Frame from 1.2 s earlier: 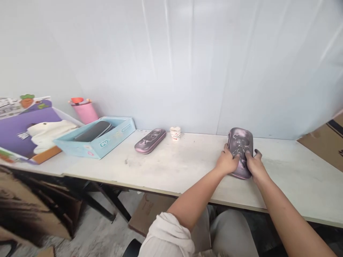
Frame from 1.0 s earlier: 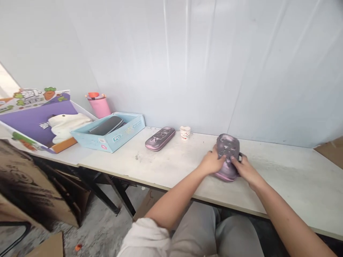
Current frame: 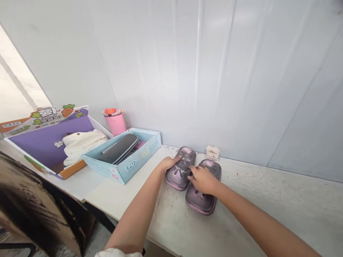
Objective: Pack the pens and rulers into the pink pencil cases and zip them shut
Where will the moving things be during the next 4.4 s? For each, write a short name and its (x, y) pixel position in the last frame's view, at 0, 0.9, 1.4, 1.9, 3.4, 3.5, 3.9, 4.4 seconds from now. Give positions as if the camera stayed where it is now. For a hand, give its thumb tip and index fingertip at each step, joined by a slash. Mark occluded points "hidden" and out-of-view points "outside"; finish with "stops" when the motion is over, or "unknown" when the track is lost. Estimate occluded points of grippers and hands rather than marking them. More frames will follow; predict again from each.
pink and gray pencil case: (213, 163) outside (319, 168) (327, 192) (275, 170) (273, 173) (334, 174) outside
bunch of pens and rulers: hidden hidden hidden hidden (280, 197) (272, 199) (271, 192) (267, 184)
right hand: (189, 176)/(189, 168) outside outside/(333, 225) outside/(341, 188) (282, 178)/(273, 160) (275, 179)/(267, 162) outside/(339, 153) outside

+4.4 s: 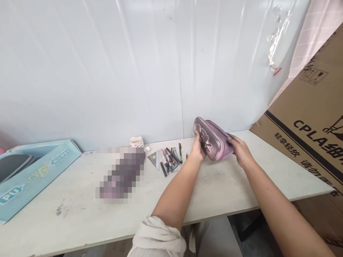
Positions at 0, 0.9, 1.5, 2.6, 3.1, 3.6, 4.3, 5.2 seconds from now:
pink and gray pencil case: (212, 139) (225, 138) (218, 158) (197, 152) stops
thick pink patterned marker: (163, 158) (163, 158) (163, 158) (155, 147) (155, 164) (152, 162) (145, 159) (145, 159)
slim pink pen: hidden hidden hidden hidden hidden (169, 151) (173, 161) (176, 161)
left hand: (197, 131)/(209, 134) (218, 131)/(215, 120) (205, 145)/(200, 143) (149, 138)/(155, 142) (162, 151)/(164, 149) (169, 153)/(170, 152) (165, 165)/(167, 170) (168, 166)/(170, 165)
right hand: (229, 139)/(225, 134) (244, 136)/(246, 145) (225, 148)/(228, 143) (164, 164)/(170, 169) (165, 162)/(167, 162) (172, 153)/(175, 156) (179, 162)/(176, 160) (179, 160)/(179, 158)

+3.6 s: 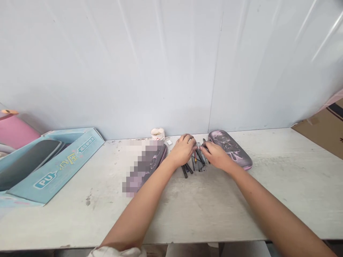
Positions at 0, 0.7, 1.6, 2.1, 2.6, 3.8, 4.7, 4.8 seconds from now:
slim pink pen: (197, 146) (203, 159) (206, 158) (205, 160) (204, 159) (203, 167) (201, 160) (200, 161)
left hand: (197, 148)/(197, 147) (195, 163)/(196, 168) (197, 164)/(198, 162) (197, 164)/(197, 162) (196, 163)/(196, 160) (197, 163)/(197, 170) (192, 164)/(194, 163) (192, 164)/(194, 163)
right hand: (201, 148)/(202, 151) (212, 161)/(208, 158) (212, 159)/(210, 155) (213, 157)/(213, 160) (212, 158)/(211, 156) (210, 165)/(206, 164) (211, 161)/(210, 160) (212, 160)/(211, 162)

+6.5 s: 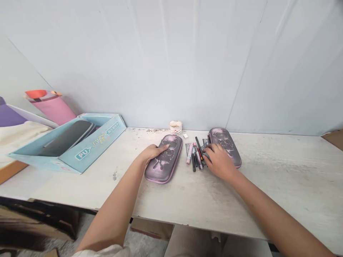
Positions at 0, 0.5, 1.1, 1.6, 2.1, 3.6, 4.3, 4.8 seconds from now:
pink and gray pencil case: (164, 158) (221, 170) (277, 121) (245, 114) (312, 134) (297, 133) outside (279, 126)
pink and gray pencil case: (225, 147) (219, 142) stops
bunch of pens and rulers: hidden hidden hidden hidden hidden (322, 162) (290, 156) (314, 165)
left hand: (171, 146)/(163, 152) (212, 166)/(210, 151) (269, 115)/(248, 118) (211, 109)/(220, 104) unknown
right hand: (205, 155)/(204, 153) (233, 142)/(220, 139) (310, 105)/(298, 107) (239, 148)/(232, 149) (307, 143)/(292, 134) (302, 145)/(297, 128) outside (301, 140)/(299, 124)

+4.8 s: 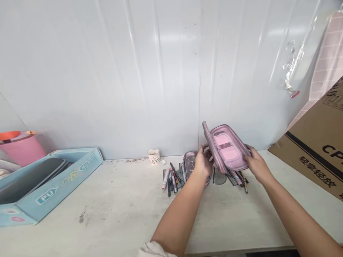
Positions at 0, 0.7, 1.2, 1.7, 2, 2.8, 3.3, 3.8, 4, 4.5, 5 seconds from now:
pink and gray pencil case: (225, 148) (212, 149) (213, 151) (240, 187) (261, 191) (263, 168) (261, 165) stops
bunch of pens and rulers: (233, 178) (233, 178) (233, 178) (233, 178) (233, 178) (237, 168) (236, 171) (236, 169) (234, 167) (231, 174) (230, 171)
thick pink patterned marker: hidden hidden hidden hidden hidden hidden (228, 153) (219, 154) (219, 162) (220, 164) (221, 166)
slim pink pen: hidden hidden hidden hidden hidden hidden hidden hidden hidden (235, 162) (246, 156)
left hand: (201, 145)/(208, 144) (204, 145)/(205, 149) (207, 147)/(203, 147) (242, 176)/(240, 169) (262, 186)/(258, 174) (240, 171)/(228, 166) (224, 141)/(231, 151) (213, 144)/(218, 149) (218, 148)/(220, 152) (231, 162)/(235, 159) (237, 155)/(233, 161)
right hand: (245, 156)/(242, 144) (220, 166)/(215, 167) (240, 169)/(239, 176) (255, 153)/(253, 158) (257, 154)/(255, 157) (268, 163)/(268, 158) (237, 167)/(236, 167) (238, 186)/(241, 192) (239, 182)/(243, 186) (239, 164)/(240, 167) (253, 158)/(250, 160)

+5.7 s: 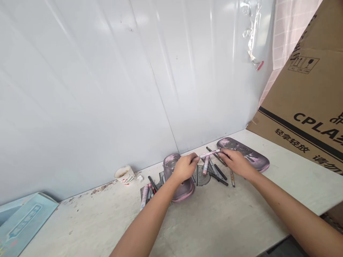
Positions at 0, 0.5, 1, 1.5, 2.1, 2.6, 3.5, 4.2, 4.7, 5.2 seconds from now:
bunch of pens and rulers: (212, 171) (212, 171) (212, 171) (212, 171) (212, 171) (212, 171) (212, 171) (218, 172) (217, 166) (229, 164)
slim pink pen: (210, 153) (215, 154) (216, 157) (217, 152) (222, 154) (220, 153) (213, 155) (217, 158) (220, 161) hidden
left hand: (199, 158)/(199, 163) (205, 156)/(204, 160) (209, 157)/(208, 162) (210, 152)/(205, 161) (201, 155)/(200, 155) (211, 153)/(211, 160) (205, 157)/(207, 155) (225, 150)/(221, 149) (217, 168)/(204, 160) (233, 157)/(219, 150)
right hand: (220, 154)/(218, 157) (223, 153)/(222, 151) (225, 154)/(223, 155) (226, 152)/(227, 159) (233, 154)/(227, 152) (229, 151)/(226, 152) (226, 155)/(224, 156) (223, 163)/(224, 164) (241, 153)/(243, 148) (238, 154)/(241, 149)

